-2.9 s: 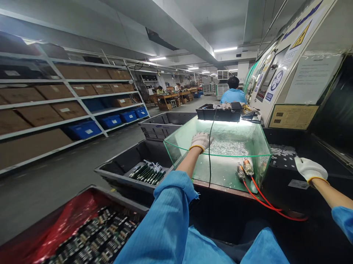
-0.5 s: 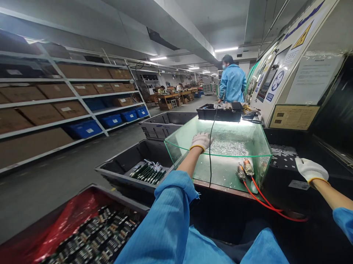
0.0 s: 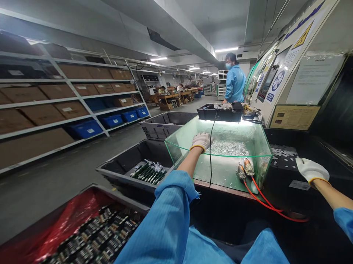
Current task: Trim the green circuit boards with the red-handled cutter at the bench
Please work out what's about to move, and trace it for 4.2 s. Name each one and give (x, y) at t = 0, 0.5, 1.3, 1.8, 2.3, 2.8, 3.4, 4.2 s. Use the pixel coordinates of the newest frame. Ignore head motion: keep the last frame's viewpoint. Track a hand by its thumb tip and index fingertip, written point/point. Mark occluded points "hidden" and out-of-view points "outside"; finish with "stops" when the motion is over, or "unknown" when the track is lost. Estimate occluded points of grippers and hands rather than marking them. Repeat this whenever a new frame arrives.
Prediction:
right hand: (298, 157)/(298, 164) (298, 157)/(298, 165) (298, 158)/(297, 165) (299, 159)/(299, 161) (296, 171)/(303, 163) stops

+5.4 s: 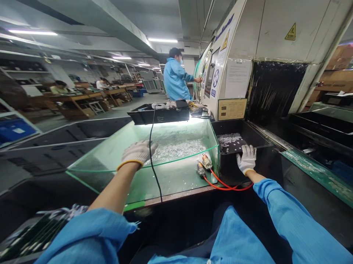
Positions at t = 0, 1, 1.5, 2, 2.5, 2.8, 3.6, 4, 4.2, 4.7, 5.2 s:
left hand: (156, 143)/(150, 141) (156, 143)/(146, 132) (156, 143)/(151, 142) stops

